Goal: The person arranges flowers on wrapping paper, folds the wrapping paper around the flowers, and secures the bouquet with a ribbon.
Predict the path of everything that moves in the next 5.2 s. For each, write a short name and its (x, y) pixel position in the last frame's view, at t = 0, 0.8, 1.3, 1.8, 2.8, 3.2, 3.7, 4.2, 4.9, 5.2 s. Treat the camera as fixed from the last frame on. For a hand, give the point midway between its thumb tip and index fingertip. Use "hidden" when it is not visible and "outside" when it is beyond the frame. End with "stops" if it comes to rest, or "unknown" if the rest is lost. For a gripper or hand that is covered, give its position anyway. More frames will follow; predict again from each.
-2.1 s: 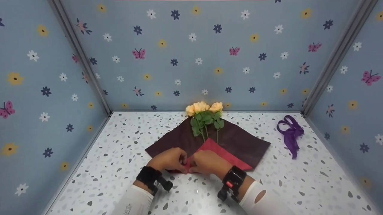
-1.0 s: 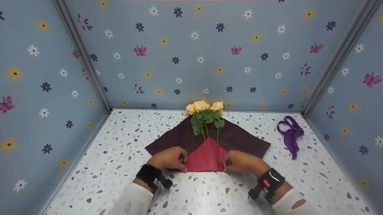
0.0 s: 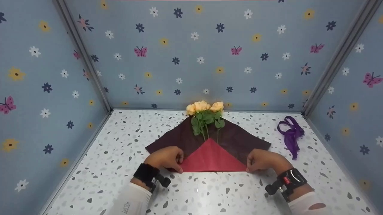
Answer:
red wrapping paper: (209, 149) (210, 149) (209, 148) (209, 148) (209, 148) (211, 146) (214, 143) (218, 143) (225, 142) (225, 142)
left hand: (176, 165) (164, 165) (164, 165) (161, 158) (158, 145) (174, 145) (195, 149) (202, 151) (208, 155) (209, 157)
right hand: (245, 168) (253, 166) (222, 148) (203, 157) (202, 161) (202, 159) (204, 153) (222, 143) (245, 133) (223, 139)

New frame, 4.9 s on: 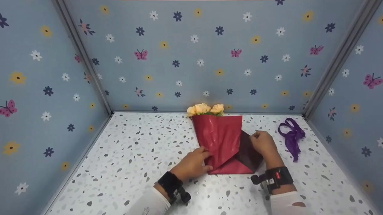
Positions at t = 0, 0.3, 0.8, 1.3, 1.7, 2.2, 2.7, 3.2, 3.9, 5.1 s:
left hand: (208, 158) (210, 159) (206, 159) (202, 159) (197, 159) (195, 149) (192, 140) (190, 133) (190, 130) (197, 157)
right hand: (245, 135) (223, 142) (208, 164) (204, 163) (200, 164) (197, 170) (199, 170) (200, 171) (198, 170) (207, 161)

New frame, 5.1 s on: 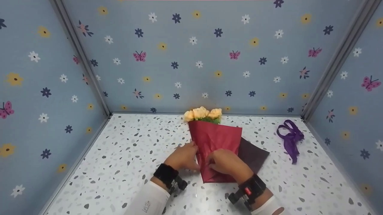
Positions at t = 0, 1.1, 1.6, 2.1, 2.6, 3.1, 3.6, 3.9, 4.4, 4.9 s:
red wrapping paper: (221, 148) (221, 151) (222, 151) (222, 151) (219, 148) (214, 147) (207, 145) (204, 144) (202, 146) (201, 148)
left hand: (196, 159) (201, 156) (207, 158) (209, 162) (210, 167) (210, 168) (205, 163) (198, 157) (171, 149) (190, 146)
right hand: (205, 164) (236, 143) (257, 150) (243, 152) (236, 144) (222, 160) (213, 163) (211, 163) (208, 164) (206, 165)

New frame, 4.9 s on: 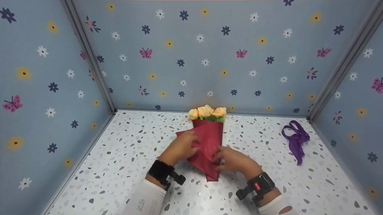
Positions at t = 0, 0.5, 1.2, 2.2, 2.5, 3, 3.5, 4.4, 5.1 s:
left hand: (195, 144) (203, 161) (205, 163) stops
right hand: (211, 164) (209, 159) (211, 154) (212, 141) (212, 135) (213, 129) (213, 132) (210, 158) (212, 148)

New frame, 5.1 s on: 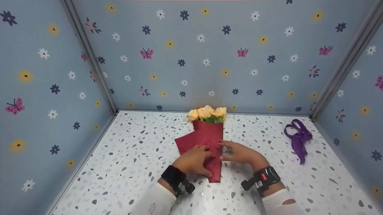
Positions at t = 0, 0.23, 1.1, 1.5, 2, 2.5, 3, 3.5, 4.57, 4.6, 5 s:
red wrapping paper: (205, 146) (205, 146) (205, 146) (197, 146) (191, 147) (164, 145) (141, 143) stops
bunch of yellow roses: (207, 113) (207, 113) (207, 113) (203, 113) (196, 114) (171, 113) (147, 112) stops
left hand: (210, 162) (210, 162) (210, 162) (206, 158) (202, 159) (175, 155) (155, 150) (155, 151) (164, 140) (165, 140) (173, 140)
right hand: (214, 148) (218, 146) (221, 146) (221, 146) (221, 146) (222, 146) (222, 146) (222, 146) (280, 130) (282, 130) (283, 136)

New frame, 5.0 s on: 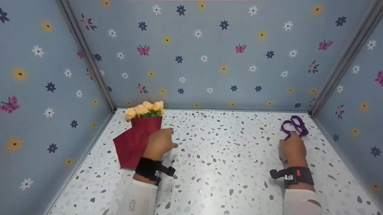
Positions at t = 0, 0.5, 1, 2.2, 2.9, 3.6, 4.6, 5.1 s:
purple ribbon: (294, 128) (273, 139) (268, 141) (230, 142) (226, 150) (243, 118) (236, 144) (231, 143)
left hand: (171, 137) (197, 138) (215, 137) (187, 127) (206, 135) (177, 121) (151, 125) (201, 142)
right hand: (282, 132) (231, 140) (218, 139) unknown

